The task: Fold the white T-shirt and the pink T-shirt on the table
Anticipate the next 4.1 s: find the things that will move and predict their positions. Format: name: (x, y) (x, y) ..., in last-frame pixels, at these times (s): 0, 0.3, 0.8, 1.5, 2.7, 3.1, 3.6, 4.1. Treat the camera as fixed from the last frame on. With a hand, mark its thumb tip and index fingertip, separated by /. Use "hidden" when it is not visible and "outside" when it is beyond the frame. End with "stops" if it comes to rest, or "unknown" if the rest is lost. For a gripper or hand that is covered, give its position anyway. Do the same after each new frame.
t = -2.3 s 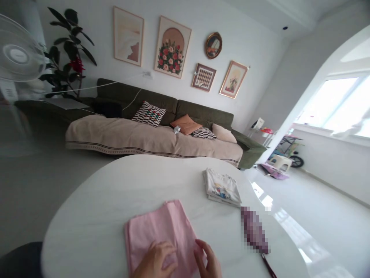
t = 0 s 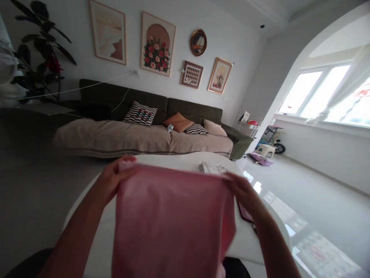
pink T-shirt: (172, 224) (184, 162) (174, 219) (166, 208) (167, 201) (167, 201) (167, 203) (167, 198)
left hand: (134, 174)/(134, 165) (129, 150)/(126, 144) (136, 239)/(140, 232) (155, 201)/(154, 192) (156, 198)/(155, 187) (157, 198)/(155, 188) unknown

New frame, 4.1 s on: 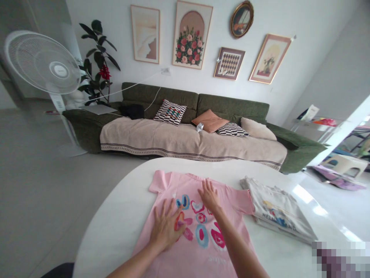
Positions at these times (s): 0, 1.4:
pink T-shirt: (198, 225) (197, 250)
right hand: (199, 191)/(203, 183) outside/(187, 261)

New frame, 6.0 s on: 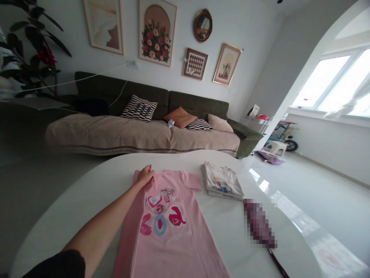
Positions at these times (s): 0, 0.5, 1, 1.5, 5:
pink T-shirt: (168, 224) (168, 221) (166, 220) (165, 212) (155, 245)
left hand: (154, 170)/(153, 169) (141, 172)/(144, 167) (137, 175)/(137, 175) (136, 174)/(136, 175) outside

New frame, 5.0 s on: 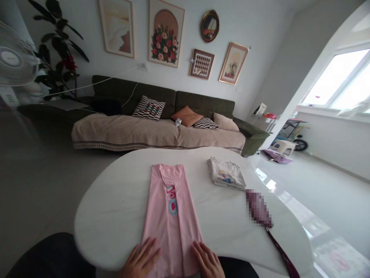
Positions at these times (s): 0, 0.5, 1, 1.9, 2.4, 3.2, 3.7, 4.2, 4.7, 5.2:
pink T-shirt: (171, 216) (171, 212) (172, 208) (179, 166) (175, 206) (183, 217) (185, 221) (178, 223) stops

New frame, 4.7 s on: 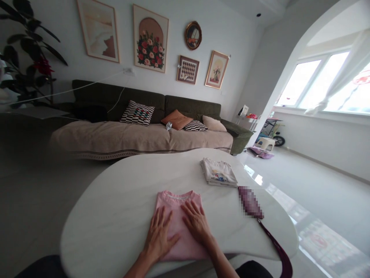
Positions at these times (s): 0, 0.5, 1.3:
pink T-shirt: (178, 225) (178, 225) (182, 213)
left hand: (177, 235)/(172, 213) (177, 238)/(171, 213) (164, 210)/(166, 196)
right hand: (184, 219)/(182, 206) (184, 218)/(182, 206) (164, 192)/(164, 192)

